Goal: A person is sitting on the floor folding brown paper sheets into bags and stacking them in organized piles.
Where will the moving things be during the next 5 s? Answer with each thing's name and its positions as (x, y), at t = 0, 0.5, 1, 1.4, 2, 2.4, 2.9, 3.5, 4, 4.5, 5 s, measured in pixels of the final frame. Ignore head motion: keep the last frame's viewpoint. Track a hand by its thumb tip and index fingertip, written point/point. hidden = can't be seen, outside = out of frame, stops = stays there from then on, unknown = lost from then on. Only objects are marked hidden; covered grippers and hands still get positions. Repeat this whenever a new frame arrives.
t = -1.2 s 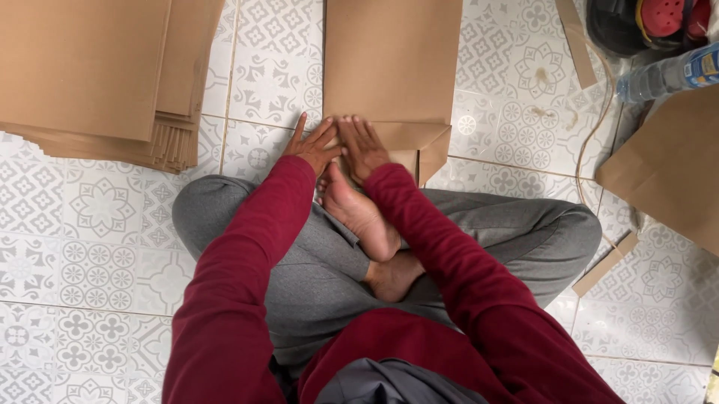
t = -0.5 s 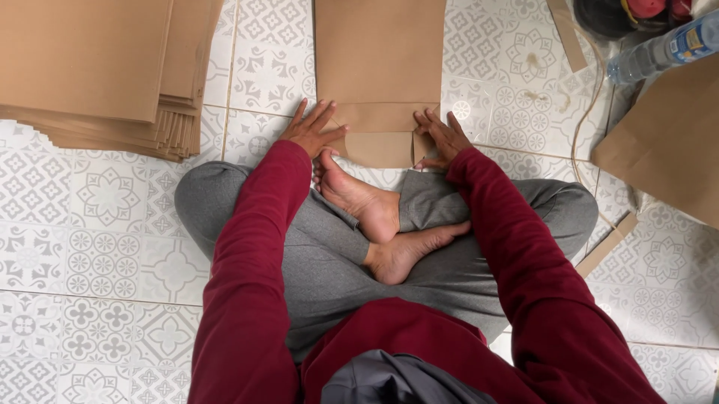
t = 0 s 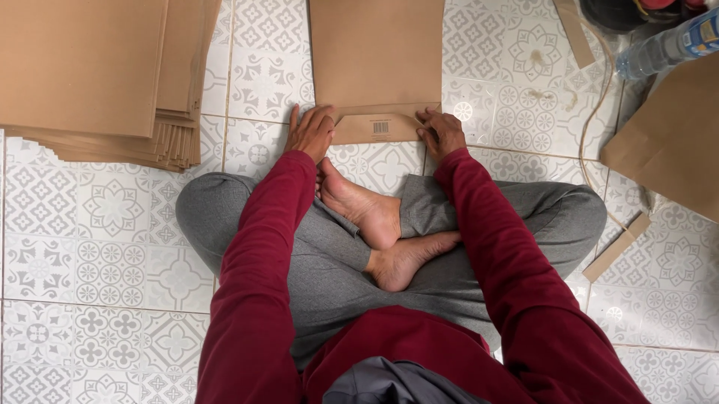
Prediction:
brown paper bag: (376, 62) (375, 63) (376, 47) (389, 54) (340, 120) (329, 131) (329, 139) (327, 131) (393, 121) (379, 150) (395, 142)
left hand: (335, 131)/(328, 128) (333, 130)/(345, 112) (340, 141)/(341, 110) (355, 134)/(352, 116) (450, 156)/(441, 154) (432, 150)/(410, 140) (424, 153)/(424, 160) (413, 146)/(407, 140) (351, 89)/(300, 14) (263, 72)/(257, 52) (277, 80)/(269, 78)
right hand: (415, 129)/(423, 129) (417, 131)/(405, 103) (341, 137)/(346, 104) (452, 118)/(442, 105) (486, 129)/(480, 124) (482, 133)/(473, 126) (471, 139)/(463, 132) (467, 141)/(461, 140) (515, 97)/(520, 106) (425, 193)/(430, 154) (482, 121)/(489, 21)

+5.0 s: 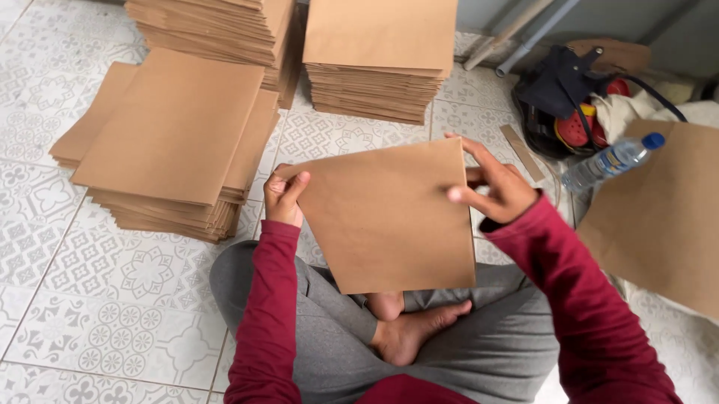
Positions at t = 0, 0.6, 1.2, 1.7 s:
brown paper bag: (390, 215) (370, 17) (364, 22) (361, 18)
left hand: (305, 174)/(299, 173) (289, 23)/(263, 28) (316, 77)/(306, 33) (305, 73)/(302, 23)
right hand: (449, 196)/(446, 139) (443, 15)/outside (414, 76)/(424, 14) (419, 78)/(416, 21)

